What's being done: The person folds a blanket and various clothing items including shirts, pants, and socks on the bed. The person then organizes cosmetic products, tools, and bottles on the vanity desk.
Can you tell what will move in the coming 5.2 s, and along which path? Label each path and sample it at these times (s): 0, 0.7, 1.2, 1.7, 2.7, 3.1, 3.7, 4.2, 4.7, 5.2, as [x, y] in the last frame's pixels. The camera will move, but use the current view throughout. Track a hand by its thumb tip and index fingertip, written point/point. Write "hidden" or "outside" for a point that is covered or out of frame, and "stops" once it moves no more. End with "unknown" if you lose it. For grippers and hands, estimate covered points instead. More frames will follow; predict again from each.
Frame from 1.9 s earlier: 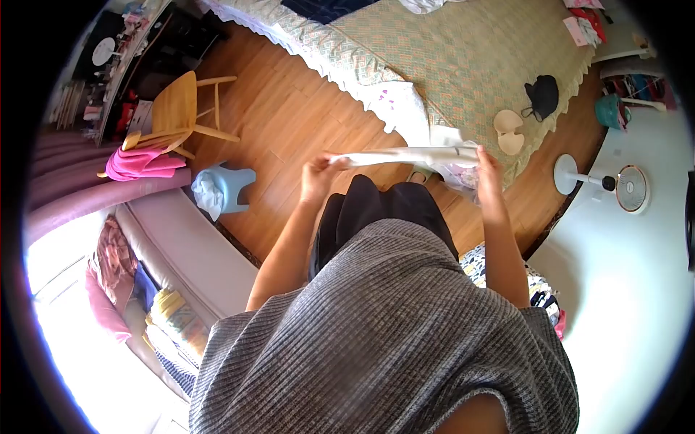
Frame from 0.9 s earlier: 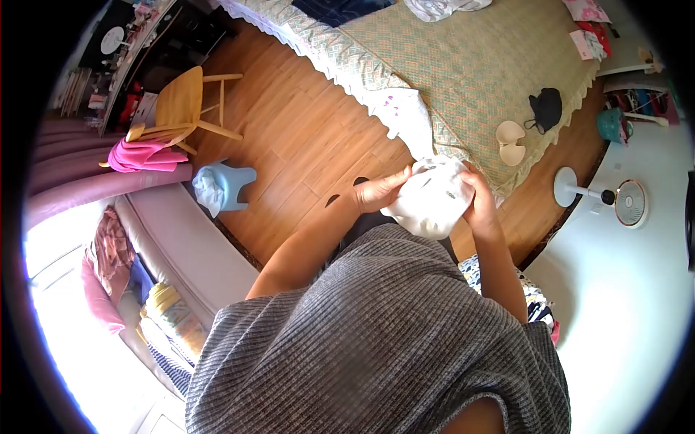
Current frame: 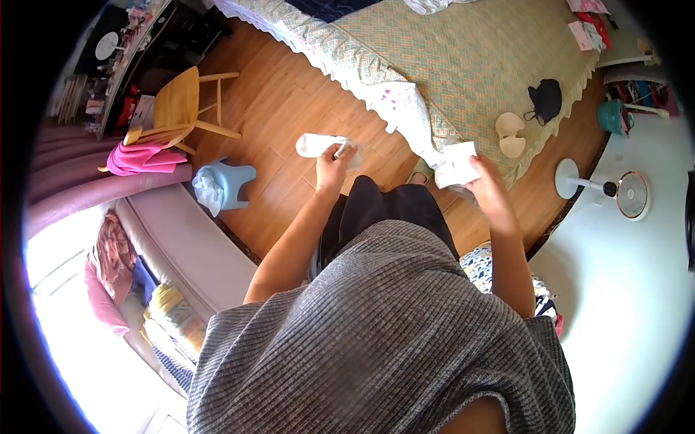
pair of white socks: [456, 165] [399, 180] [520, 107] [572, 68] [463, 244] [468, 129] [524, 91] [526, 103] [527, 114] [527, 114]
left hand: [355, 147]/[355, 148] [404, 178]/[407, 175] [363, 139]/[360, 141] [322, 133]/[319, 135] [322, 138]/[318, 137] [331, 119]/[328, 118] [318, 124]/[315, 124] [312, 110]/[309, 110] [303, 42]/[297, 45] outside
right hand: [474, 155]/[464, 156] [418, 176]/[413, 185] [539, 76]/[540, 77] [552, 68]/[555, 66] [473, 195]/[471, 196] [497, 105]/[492, 99] [558, 87]/[560, 84] [562, 93]/[566, 93] [391, 73]/[390, 71] [379, 50]/[383, 57]

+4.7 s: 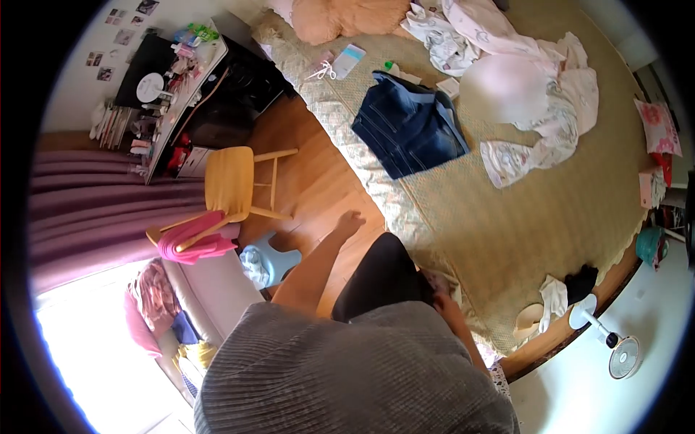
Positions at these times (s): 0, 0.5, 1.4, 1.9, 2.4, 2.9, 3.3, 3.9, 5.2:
dark blue denim shorts: [407, 128] [408, 124] [476, 189] [496, 240] [492, 287] [514, 292] [506, 289] [474, 282] [509, 328]
left hand: [365, 220]/[359, 212] [366, 127]/[348, 113] [474, 197]/[492, 203] [514, 285]/[519, 274] [441, 222]/[437, 222] [465, 243]/[459, 234] [459, 226]/[460, 217] [437, 213]/[459, 213] [479, 296]/[486, 286]
right hand: [436, 304]/[437, 295] [432, 291]/[435, 289] [449, 255]/[503, 256] [498, 300]/[499, 288] [546, 340]/[560, 331] [555, 348]/[567, 347] [528, 358]/[546, 359] [514, 340]/[520, 335] [518, 347]/[523, 340]

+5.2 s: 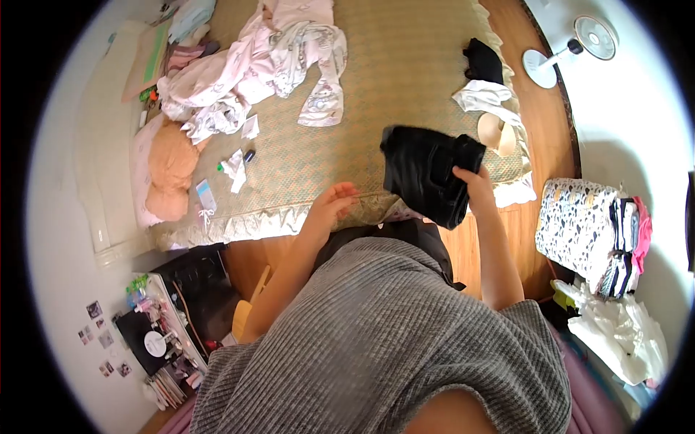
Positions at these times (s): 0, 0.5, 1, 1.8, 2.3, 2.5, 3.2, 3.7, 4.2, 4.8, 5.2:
dark blue denim shorts: [429, 171] [491, 179] [483, 179] [461, 176] [461, 176] [461, 176] [461, 176] hidden hidden hidden hidden
small white and brown card package: [251, 127] [251, 127] [251, 127] [251, 127] [244, 123] [239, 150] [286, 322] [323, 357] [370, 353] [368, 356] [358, 335]
left hand: [349, 199]/[351, 187] [358, 201]/[358, 193] [314, 236]/[314, 231] [251, 148]/[248, 142] [237, 142]/[231, 132] [233, 172]/[224, 162] [299, 333]/[288, 336] [331, 366]/[327, 368] [373, 362]/[374, 364] [371, 364]/[372, 366] [364, 343]/[358, 347]
right hand: [458, 168]/[459, 158] [510, 177]/[524, 167] [452, 188]/[463, 176] [385, 254]/[397, 242] [371, 252]/[383, 237] [352, 229]/[362, 213] [387, 207]/[389, 193] [387, 277]/[386, 270] [335, 326]/[334, 316] [328, 339]/[326, 331] [344, 292]/[343, 287]

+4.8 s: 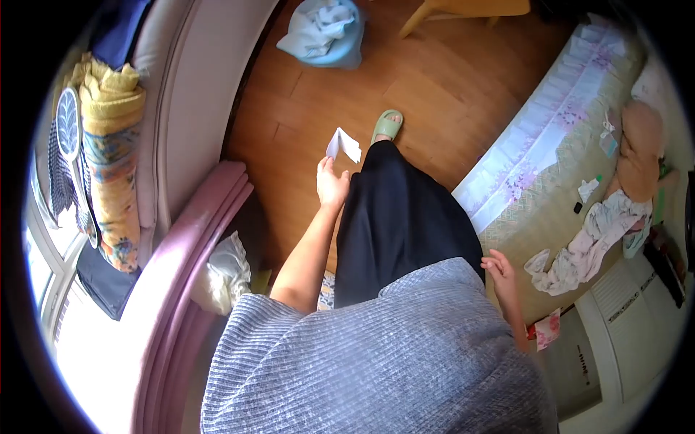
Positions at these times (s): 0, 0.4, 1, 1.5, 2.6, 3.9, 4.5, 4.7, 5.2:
small white and brown card package: [343, 144] [393, 160] [408, 133] [423, 131] [411, 140] [601, 142] [656, 118] [645, 112] [645, 87]
purple hair tie: hidden hidden [482, 154] [468, 149] [433, 155] hidden hidden [675, 120] hidden
left hand: [345, 172]/[331, 158] [395, 191]/[388, 168] [411, 168]/[404, 141] [423, 165]/[416, 138] [416, 171]/[411, 146] [622, 175]/[620, 166] [672, 117]/[668, 123] [660, 105]/[659, 110] unknown
right hand: [489, 263]/[490, 250] [465, 209]/[466, 202] [456, 153]/[467, 155] [459, 151]/[464, 152] [430, 157]/[430, 156] [622, 201]/[609, 176] [677, 137]/[673, 126] [665, 129]/[660, 119] [665, 97]/[658, 87]

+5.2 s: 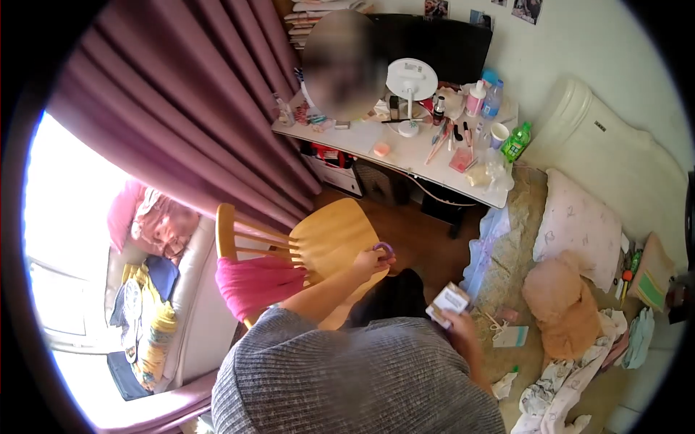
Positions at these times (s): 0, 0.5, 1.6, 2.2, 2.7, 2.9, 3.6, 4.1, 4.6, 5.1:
small white and brown card package: [447, 304] [402, 222] stops
purple hair tie: [383, 252] [383, 209] hidden hidden hidden hidden hidden hidden hidden hidden
small black jar: [495, 404] [495, 404] [495, 404] [495, 404] [495, 404] [495, 404] [489, 402] [483, 400] [450, 382] [433, 380]
crumpled white tissue: [504, 385] [504, 385] [504, 385] [504, 385] [504, 385] [504, 385] [504, 385] [504, 385] [504, 385] [475, 380]
left hand: [383, 252]/[386, 249] [384, 213]/[386, 211] [347, 70]/[351, 73] [424, 231]/[424, 235] [491, 298]/[491, 297] [471, 342]/[473, 340] [408, 373]/[406, 366] [452, 397]/[457, 384] [452, 390]/[453, 381] [436, 389]/[433, 380]
right hand: [447, 308]/[443, 302] [438, 195]/[436, 194] [485, 251]/[484, 250] [482, 298]/[480, 298] [402, 395]/[401, 395] [407, 408]/[406, 408] [496, 410]/[505, 406] [483, 402]/[486, 400] [493, 388]/[509, 390] [487, 382]/[489, 380]

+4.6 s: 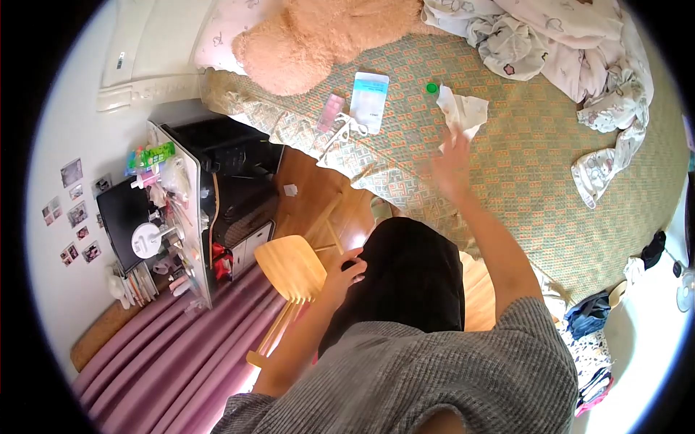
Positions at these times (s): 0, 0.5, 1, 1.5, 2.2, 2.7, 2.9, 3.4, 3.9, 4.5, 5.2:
small black jar: [349, 266] [343, 284] [336, 300] [329, 280] [237, 244] hidden hidden hidden [191, 273] [177, 268] [180, 250]
crumpled white tissue: [462, 114] [427, 171] [425, 114] [384, 146] [372, 139] [293, 208] [247, 219] [203, 238] [192, 232] [187, 227] [183, 216]
green bottle cap: [431, 88] [431, 88] hidden hidden hidden hidden [236, 201] [184, 226] [173, 227] [169, 221] hidden
white and blue pouch: [368, 102] [368, 102] [368, 102] [368, 102] [360, 92] [265, 162] [207, 186] [176, 234] [183, 267] [172, 266] [172, 266]
left hand: [363, 265]/[362, 251] [358, 284]/[356, 273] [349, 299]/[348, 290] [341, 282]/[341, 271] [246, 247]/[248, 240] [224, 231]/[228, 235] [203, 226]/[212, 218] [186, 253]/[191, 245] [186, 270]/[189, 269] [172, 270]/[173, 262] [179, 249]/[180, 249]
right hand: [428, 160]/[442, 129] [429, 157]/[429, 151] [420, 101]/[428, 93] [379, 130]/[388, 131] [364, 118]/[372, 120] [277, 187]/[284, 189] [223, 205]/[229, 204] [181, 236]/[184, 233] [173, 236]/[175, 233] [168, 229]/[172, 227] [165, 219]/[168, 216]

